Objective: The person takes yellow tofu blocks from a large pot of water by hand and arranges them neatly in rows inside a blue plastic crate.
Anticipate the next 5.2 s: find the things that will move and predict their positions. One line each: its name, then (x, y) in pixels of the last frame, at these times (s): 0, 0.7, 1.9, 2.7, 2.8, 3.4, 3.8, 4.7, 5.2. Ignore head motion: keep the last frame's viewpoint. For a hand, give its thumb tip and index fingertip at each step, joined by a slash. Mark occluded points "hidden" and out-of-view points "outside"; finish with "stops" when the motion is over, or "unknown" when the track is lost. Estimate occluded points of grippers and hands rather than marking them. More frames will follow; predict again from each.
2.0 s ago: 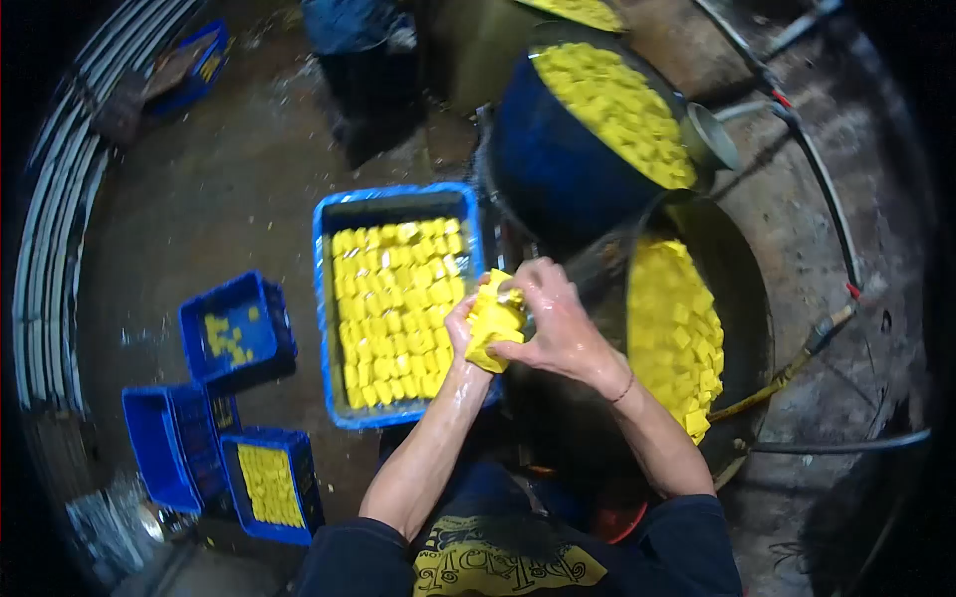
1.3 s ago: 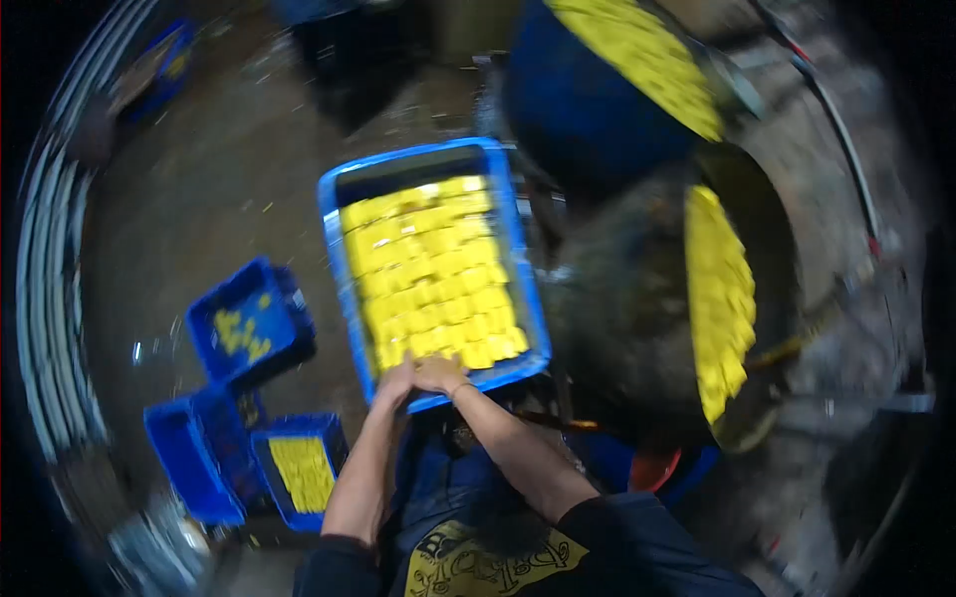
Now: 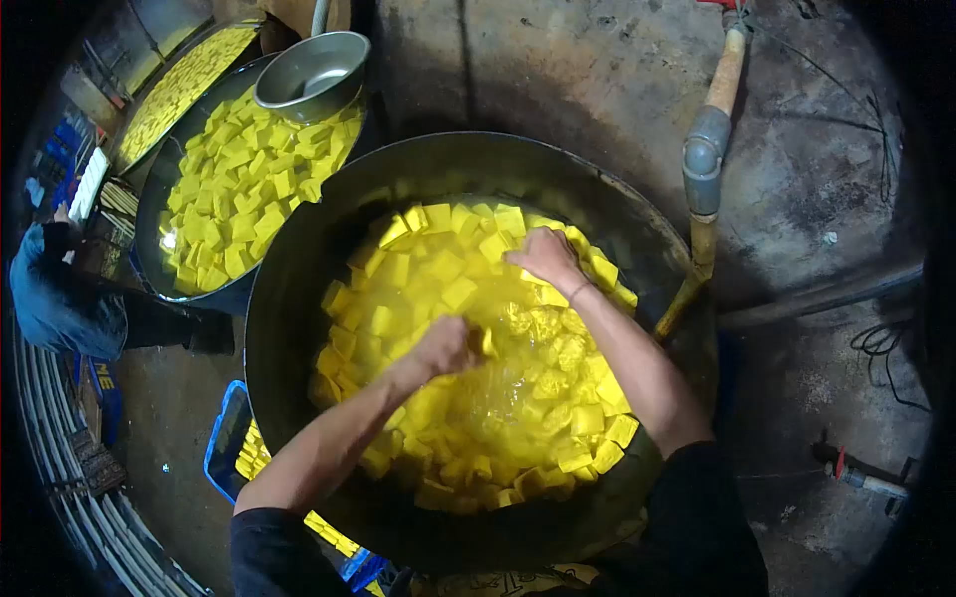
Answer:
stack of yellow tofu blocks: (485, 343) (464, 294) (242, 505) (348, 512) (344, 512) hidden hidden hidden hidden
stack of yellow tofu blocks: hidden hidden hidden hidden hidden hidden hidden (470, 289) (441, 304)
left hand: (479, 363)/(472, 356) (441, 282)/(459, 275) (233, 486)/(233, 468) (326, 495)/(346, 492) (327, 495)/(348, 494) (443, 408)/(448, 396) (450, 385)/(456, 378) (439, 279)/(455, 273) (411, 291)/(425, 275)
right hand: (505, 269)/(526, 261) (474, 300)/(477, 282) (282, 557)/(263, 528) (344, 511)/(344, 487) (333, 516)/(336, 492) (484, 428)/(495, 409) (510, 375)/(501, 358) (492, 292)/(489, 272) (430, 284)/(434, 271)

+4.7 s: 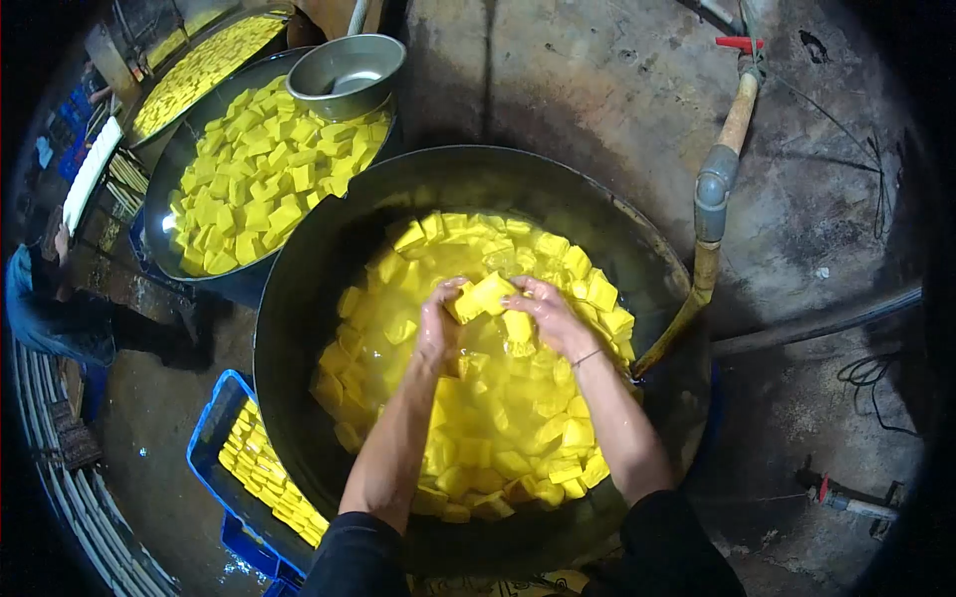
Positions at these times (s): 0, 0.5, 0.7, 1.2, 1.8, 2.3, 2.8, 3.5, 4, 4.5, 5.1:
stack of yellow tofu blocks: (481, 298) (453, 311) (366, 281) (217, 427) (280, 548) (316, 537) hidden hidden hidden hidden hidden
stack of yellow tofu blocks: hidden hidden hidden hidden hidden hidden hidden hidden hidden (477, 324) (397, 321)
left hand: (452, 286)/(467, 282) (425, 295)/(440, 280) (333, 278)/(348, 252) (197, 430)/(192, 403) (254, 538)/(266, 516) (297, 526)/(299, 519) (415, 456)/(425, 439) (471, 434)/(475, 426) (451, 385)/(450, 384) (450, 323)/(464, 308) (365, 309)/(387, 285)
right hand: (503, 303)/(500, 284) (444, 290)/(448, 278) (416, 307)/(418, 297) (329, 452)/(322, 425) (272, 564)/(264, 542) (302, 545)/(305, 525) (483, 443)/(490, 423) (518, 333)/(518, 322) (510, 315)/(502, 301) (491, 325)/(493, 307) (442, 266)/(442, 267)

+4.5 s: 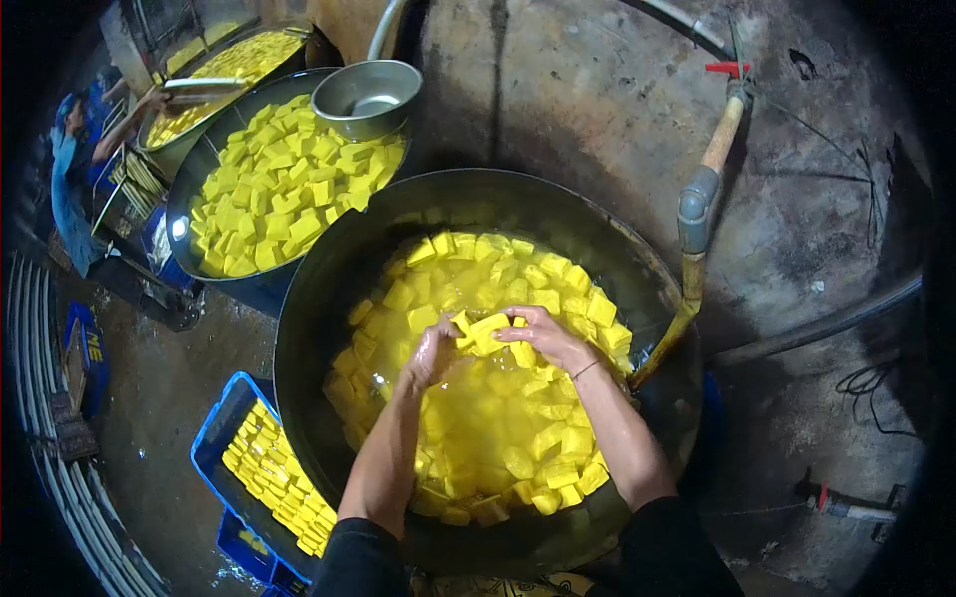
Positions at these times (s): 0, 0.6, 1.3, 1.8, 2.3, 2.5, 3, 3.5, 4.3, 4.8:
stack of yellow tofu blocks: (482, 333) (409, 325) (228, 454) (249, 517) (312, 497) (310, 498) hidden hidden hidden hidden
stack of yellow tofu blocks: hidden hidden hidden hidden hidden hidden hidden hidden (498, 331) (469, 335)
left hand: (457, 332)/(470, 320) (380, 315)/(401, 293) (218, 452)/(221, 423) (240, 502)/(254, 482) (312, 488)/(321, 491) (310, 484)/(322, 491) (410, 414)/(430, 395) (498, 389)/(491, 382) (475, 313)/(487, 309) (448, 316)/(470, 299)
right hand: (496, 334)/(497, 319) (452, 280)/(451, 281) (251, 522)/(233, 486) (251, 524)/(257, 509) (308, 500)/(316, 481) (311, 504)/(311, 482) (498, 451)/(502, 433) (537, 358)/(542, 347) (500, 331)/(505, 315) (448, 327)/(462, 296)

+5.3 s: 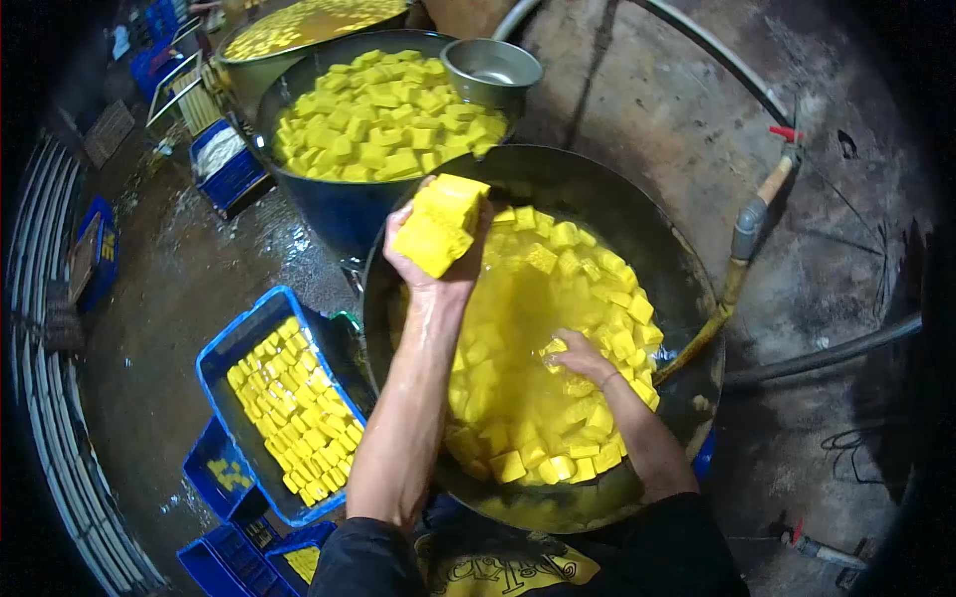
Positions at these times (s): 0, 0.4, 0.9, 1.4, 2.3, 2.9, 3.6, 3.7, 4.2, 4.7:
stack of yellow tofu blocks: (439, 225) (299, 362) (261, 433) (292, 464) hidden hidden hidden hidden hidden hidden
stack of yellow tofu blocks: hidden hidden hidden hidden (489, 376) (540, 343) (551, 279) (533, 280) (314, 235) (265, 407)
left hand: (395, 208)/(428, 182) (273, 354)/(287, 330) (246, 437)/(268, 424) (304, 476)/(286, 463) (476, 371)/(487, 370) (532, 349)/(544, 338) (533, 269)/(549, 265) (509, 262)/(530, 253) (283, 225)/(303, 198) (274, 379)/(289, 359)
right hand: (541, 357)/(546, 342) (295, 444)/(295, 408) (239, 438)/(249, 437) (269, 455)/(281, 435) (593, 372)/(588, 358) (562, 301)/(559, 292) (539, 273)/(554, 261) (537, 246)/(532, 254) (448, 281)/(443, 265) (267, 431)/(258, 365)

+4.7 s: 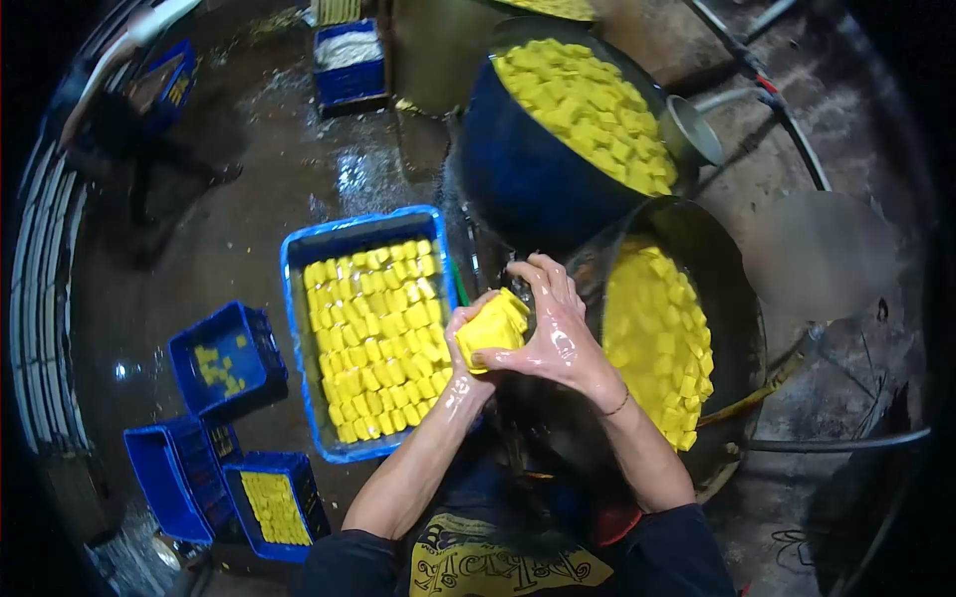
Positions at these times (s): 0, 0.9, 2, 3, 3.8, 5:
stack of yellow tofu blocks: (491, 330) (404, 361) hidden hidden hidden hidden
stack of yellow tofu blocks: hidden hidden hidden (683, 318) (688, 225) (336, 371)
left hand: (469, 301)/(500, 288) (404, 378)/(392, 349) (641, 366)/(639, 363) (674, 298)/(679, 303) (675, 199)/(692, 198) (357, 395)/(338, 378)
right hand: (489, 357)/(514, 284) (395, 338)/(413, 323) (669, 386)/(665, 372) (694, 318)/(693, 315) (650, 366)/(650, 355) (320, 356)/(341, 345)

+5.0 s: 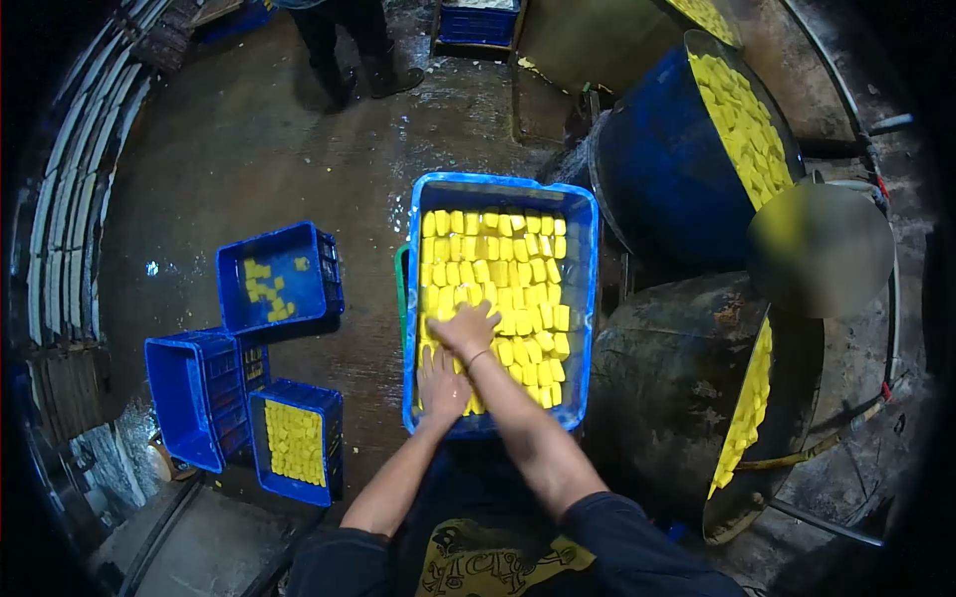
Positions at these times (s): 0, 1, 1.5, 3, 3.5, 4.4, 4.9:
stack of yellow tofu blocks: hidden hidden hidden (818, 322) (684, 357) (557, 330) hidden
left hand: (464, 371)/(445, 348) (688, 436)/(685, 433) (715, 385)/(714, 380) (822, 305)/(832, 294) (670, 327)/(685, 308) (550, 341)/(553, 320) (739, 435)/(748, 433)
right hand: (435, 321)/(457, 311) (691, 468)/(691, 461) (739, 391)/(738, 390) (728, 415)/(722, 403) (689, 385)/(719, 333) (543, 297)/(554, 281) (736, 434)/(741, 419)

